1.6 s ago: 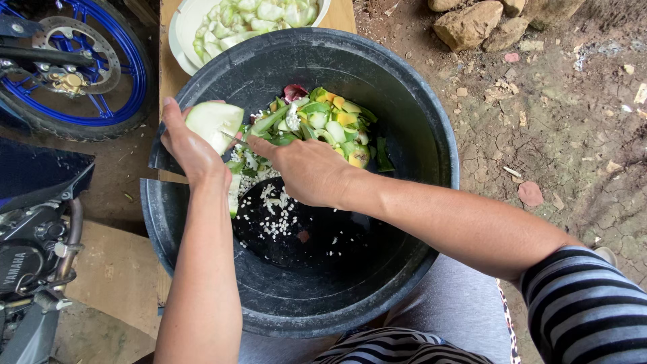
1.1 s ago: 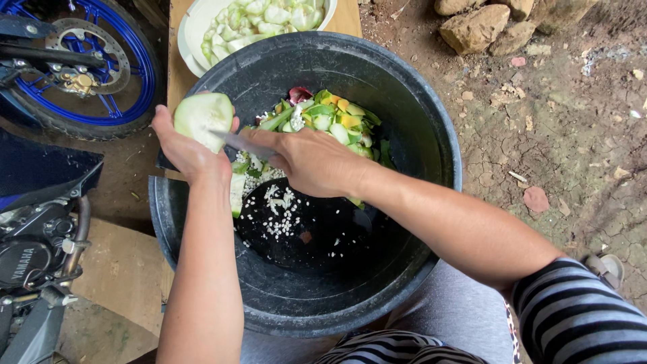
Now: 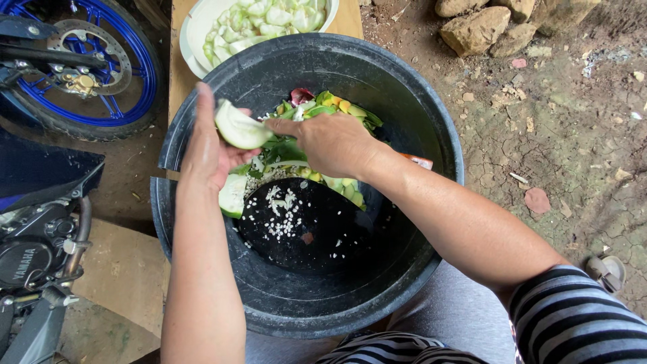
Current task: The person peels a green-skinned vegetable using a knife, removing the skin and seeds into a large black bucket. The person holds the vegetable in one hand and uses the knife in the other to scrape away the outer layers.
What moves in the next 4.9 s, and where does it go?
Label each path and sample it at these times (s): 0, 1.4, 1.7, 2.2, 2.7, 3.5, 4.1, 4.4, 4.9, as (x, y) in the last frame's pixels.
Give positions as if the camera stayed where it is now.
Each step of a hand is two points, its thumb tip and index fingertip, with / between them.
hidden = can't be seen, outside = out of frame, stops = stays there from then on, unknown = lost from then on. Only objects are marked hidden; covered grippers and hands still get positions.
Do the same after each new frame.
knife with orange-brown handle: (329, 140) (316, 160) (304, 122) (291, 151) (295, 149) (287, 145) (274, 120) (270, 133) (271, 126)
green-skinned gourd piece: (241, 127) (206, 129) (226, 115) (238, 127) (249, 131) (247, 128) (261, 144) (245, 125) (261, 140)
left hand: (199, 89)/(249, 112) (188, 88)/(209, 90) (197, 88)/(225, 95) (203, 100)/(219, 111) (237, 105)/(244, 109) (234, 104)/(241, 108) (249, 108)/(253, 109) (221, 104)/(233, 106) (239, 103)/(249, 108)
right hand: (310, 141)/(268, 121) (284, 170)/(245, 158) (279, 107)/(268, 81) (256, 158)/(256, 106) (254, 161)/(264, 100) (246, 158)/(266, 95) (253, 122)/(277, 120) (248, 133)/(260, 96) (246, 121)/(274, 120)

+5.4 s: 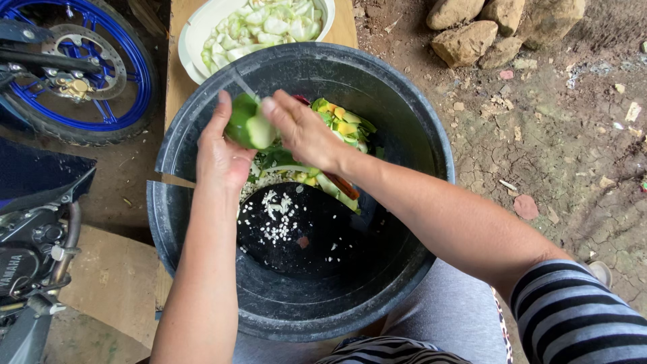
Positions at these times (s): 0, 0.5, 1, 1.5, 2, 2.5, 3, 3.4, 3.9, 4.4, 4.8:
knife with orange-brown handle: (293, 136) (286, 151) (275, 132) (302, 124) (276, 134) (272, 125) (276, 123) (275, 152) (280, 141) (274, 136) (276, 154)
green-skinned gourd piece: (251, 122) (246, 128) (264, 139) (277, 144) (240, 127) (260, 143) (249, 126) (242, 138) (253, 129) (262, 136) (250, 137)
left hand: (220, 98)/(240, 101) (220, 103)/(236, 110) (248, 106)/(261, 123) (261, 109)/(272, 125) (214, 101)/(225, 103) (242, 108)/(254, 113) (224, 100)/(246, 105) (209, 115)/(234, 117) (229, 109)/(238, 121) (248, 109)/(259, 120) (226, 104)/(240, 114)
right hand: (267, 103)/(269, 96) (248, 158)/(257, 101) (252, 129)/(272, 103) (272, 88)/(281, 109) (253, 138)/(267, 91) (255, 121)/(278, 124) (260, 118)/(266, 87) (244, 154)/(257, 104) (249, 147)/(264, 94) (256, 136)/(282, 129) (246, 162)/(256, 119)

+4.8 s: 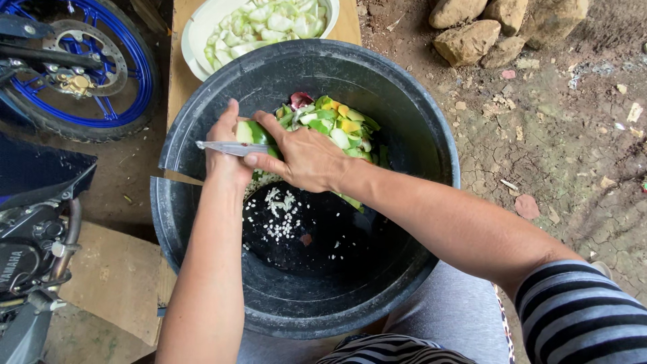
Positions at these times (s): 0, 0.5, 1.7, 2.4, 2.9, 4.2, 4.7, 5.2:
knife with orange-brown handle: (278, 154) (283, 145) (286, 126) (283, 146) (286, 123) (285, 130) (286, 146) (278, 133)
green-skinned gourd piece: (252, 136) (258, 131) (263, 138) (248, 129) (272, 149) (272, 155) (255, 124) (267, 135)
left hand: (228, 103)/(243, 113) (236, 105)/(244, 113) (241, 106)/(257, 110) (222, 99)/(246, 110) (255, 112)/(277, 113) (256, 119)/(267, 124) (234, 111)/(253, 112) (250, 112)/(269, 112)
right hand: (249, 161)/(259, 118) (250, 146)/(269, 110) (265, 117)/(285, 128) (253, 146)/(275, 133) (260, 118)/(282, 116) (257, 126)/(278, 126) (251, 149)/(268, 97) (252, 130)/(271, 115)

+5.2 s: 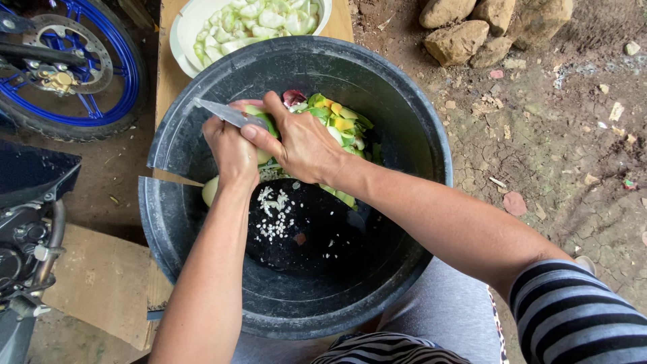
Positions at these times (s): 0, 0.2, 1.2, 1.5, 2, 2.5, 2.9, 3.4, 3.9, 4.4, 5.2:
knife with orange-brown handle: (271, 131) (288, 125) (295, 123) (278, 136) (274, 132) (276, 127) (285, 144) (275, 137) (273, 133) (275, 139) (281, 139)
green-skinned gourd piece: (260, 133) (270, 147) (267, 136) (250, 119) (257, 119) (243, 116) (248, 125) (250, 125) (261, 135) (246, 129) (249, 131)
left hand: (242, 110)/(261, 110) (251, 104)/(268, 117) (244, 101)/(262, 104) (220, 96)/(248, 101) (232, 100)/(258, 103) (213, 91)/(239, 110) (231, 104)/(238, 116) (226, 98)/(239, 109) (237, 105)/(242, 117) (209, 114)/(230, 121) (212, 106)/(234, 122)
right hand: (244, 128)/(264, 113) (258, 97)/(271, 115) (265, 88)/(278, 103) (254, 142)/(268, 93) (249, 129)/(273, 120) (250, 116)/(258, 91) (244, 152)/(259, 95) (253, 140)/(264, 111) (250, 135)/(274, 124) (254, 140)/(260, 101) (257, 136)/(265, 114)

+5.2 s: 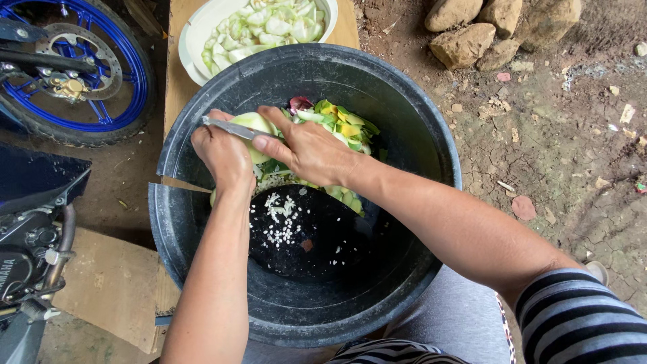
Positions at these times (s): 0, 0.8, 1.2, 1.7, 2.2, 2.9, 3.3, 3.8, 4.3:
knife with orange-brown handle: (283, 143) (307, 147) (315, 152) (331, 166) (340, 172) (342, 169) (332, 151) (309, 120) (309, 110)
green-skinned gourd piece: (252, 134) (195, 63) (228, 50) (230, 41) (260, 30) (265, 36) stops
left hand: (216, 111)/(237, 126) (168, 23)/(176, 53) (216, 26)/(200, 12) (238, 78)/(220, 60) (264, 62)/(252, 41) (270, 59)/(249, 21) (231, 15)/outside (229, 96)/(224, 90) (222, 210)/(223, 192)
right hand: (260, 140)/(268, 118) (287, 147)/(284, 133) (288, 142)/(295, 143) (287, 168)/(297, 147) (295, 179)/(304, 161) (296, 173)/(307, 162) (308, 150)/(266, 136) (309, 122)/(293, 99) (309, 116)/(300, 104)

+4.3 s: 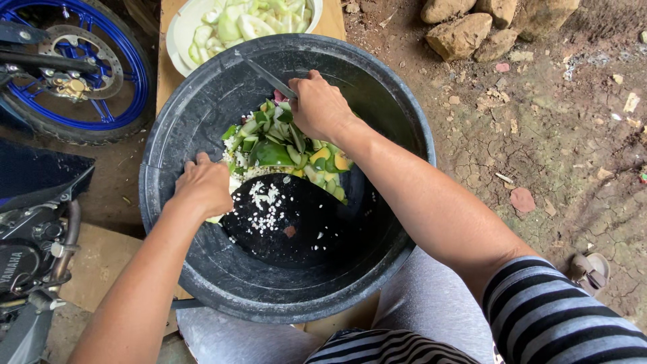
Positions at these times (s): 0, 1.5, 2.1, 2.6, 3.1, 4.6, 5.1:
knife with orange-brown handle: (298, 99) (284, 138) (285, 170) (284, 184) (284, 148) (286, 151) (279, 190)
green-skinned gourd piece: (215, 200) (228, 128) (207, 121) (209, 118) (213, 109) (228, 122) (210, 115)
left hand: (216, 199)/(217, 183) (212, 99)/(221, 106) (175, 94)/(202, 101) (182, 92)/(207, 102) (165, 93)/(207, 86) (203, 95)/(226, 100) (172, 103)/(198, 90)
right hand: (298, 105)/(289, 93) (284, 144)/(277, 130) (249, 163)/(244, 155) (245, 172)/(248, 166) (261, 151)/(252, 132) (266, 155)/(264, 136) (242, 171)/(235, 169)

